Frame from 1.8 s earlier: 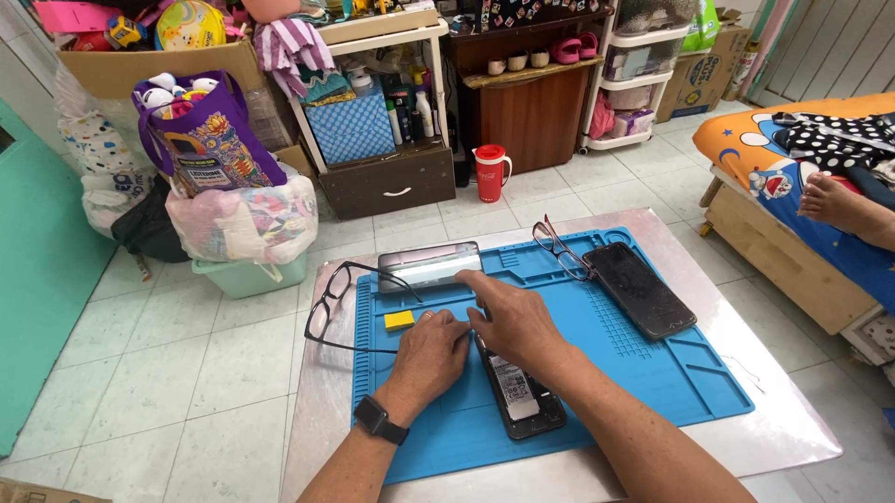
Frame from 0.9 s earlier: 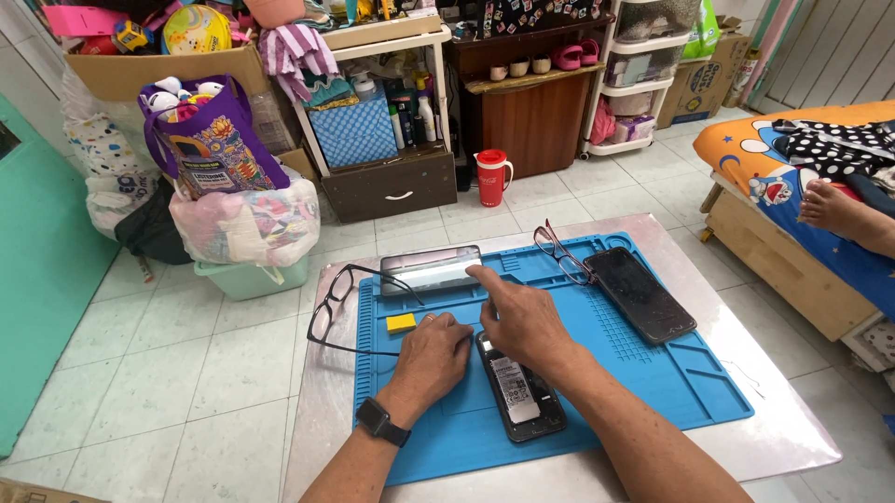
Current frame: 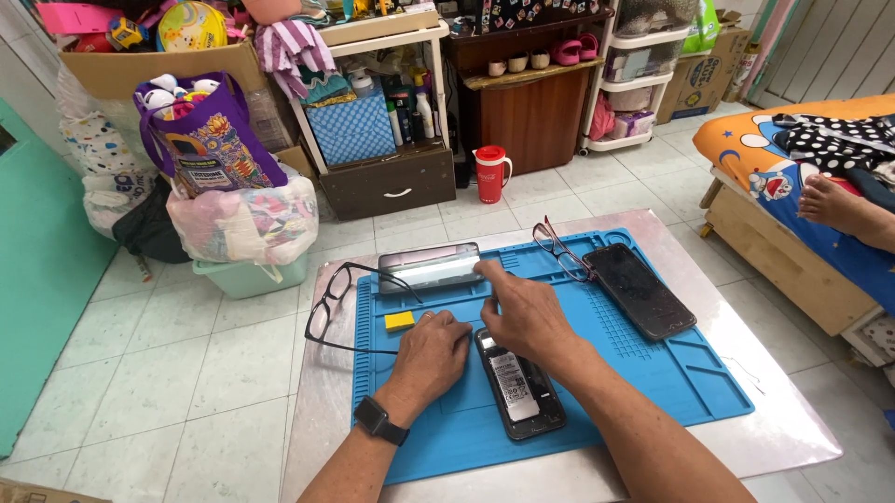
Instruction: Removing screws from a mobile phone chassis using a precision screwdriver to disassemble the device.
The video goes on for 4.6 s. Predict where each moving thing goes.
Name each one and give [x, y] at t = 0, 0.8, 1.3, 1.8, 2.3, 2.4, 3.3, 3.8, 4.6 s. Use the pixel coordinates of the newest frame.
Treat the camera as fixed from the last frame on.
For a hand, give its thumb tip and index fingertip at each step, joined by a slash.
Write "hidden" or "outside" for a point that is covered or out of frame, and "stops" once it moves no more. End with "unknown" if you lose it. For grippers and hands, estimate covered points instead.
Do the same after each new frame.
right hand: [494, 301]/[479, 276] [487, 298]/[472, 283] [488, 300]/[473, 277] [488, 307]/[461, 276] [475, 315]/[451, 277] [485, 307]/[456, 278] [486, 310]/[459, 280] [486, 304]/[467, 275] [489, 300]/[470, 272]

